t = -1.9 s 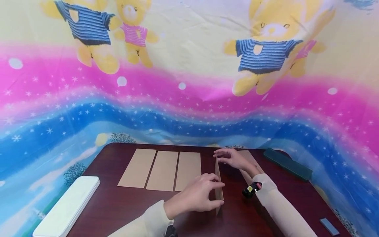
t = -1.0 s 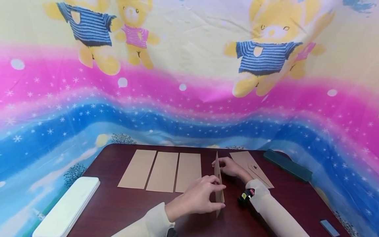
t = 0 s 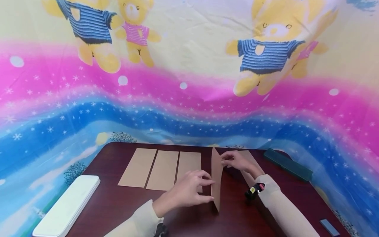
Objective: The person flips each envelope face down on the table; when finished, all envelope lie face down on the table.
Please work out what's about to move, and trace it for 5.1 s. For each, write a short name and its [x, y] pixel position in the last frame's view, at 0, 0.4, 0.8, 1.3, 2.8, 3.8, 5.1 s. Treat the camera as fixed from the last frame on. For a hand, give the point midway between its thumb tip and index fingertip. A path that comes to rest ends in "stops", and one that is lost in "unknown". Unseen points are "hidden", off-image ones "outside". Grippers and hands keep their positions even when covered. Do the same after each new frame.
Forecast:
brown paper envelope: [217, 176] [220, 177] [224, 176] [224, 173] [216, 172] stops
brown paper envelope: [251, 165] [251, 165] [251, 165] [251, 165] [251, 165] [247, 168] [247, 174]
left hand: [217, 192] [215, 193] [216, 194] [218, 192] [211, 194] [251, 191] [239, 194]
right hand: [223, 161] [228, 157] [230, 155] [227, 153] [220, 159] [247, 154] [251, 158]

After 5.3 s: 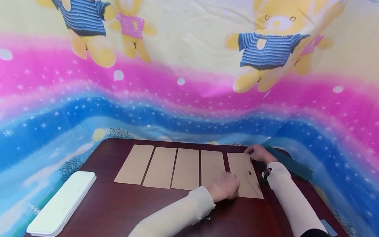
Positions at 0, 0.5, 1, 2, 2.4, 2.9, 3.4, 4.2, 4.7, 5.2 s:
brown paper envelope: [244, 174] [245, 175] [245, 171] [238, 166] [237, 166] [237, 165] [237, 164] [238, 164] [242, 161] [247, 169]
left hand: [236, 193] [237, 195] [239, 190] [242, 183] [241, 181] [249, 175] [250, 177] [250, 179] [251, 179] [243, 188]
right hand: [250, 156] [252, 156] [250, 150] [237, 143] [236, 143] [235, 143] [234, 140] [232, 153] [242, 146] [252, 148]

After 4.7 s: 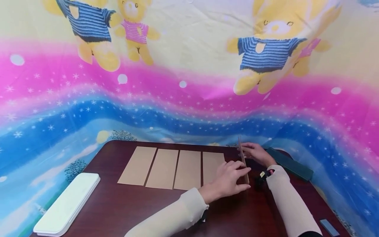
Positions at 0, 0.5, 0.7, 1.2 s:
brown paper envelope: [243, 162] [248, 169] [247, 172] hidden
left hand: [253, 179] [245, 188] [242, 193] unknown
right hand: [243, 147] [253, 149] [252, 153] unknown

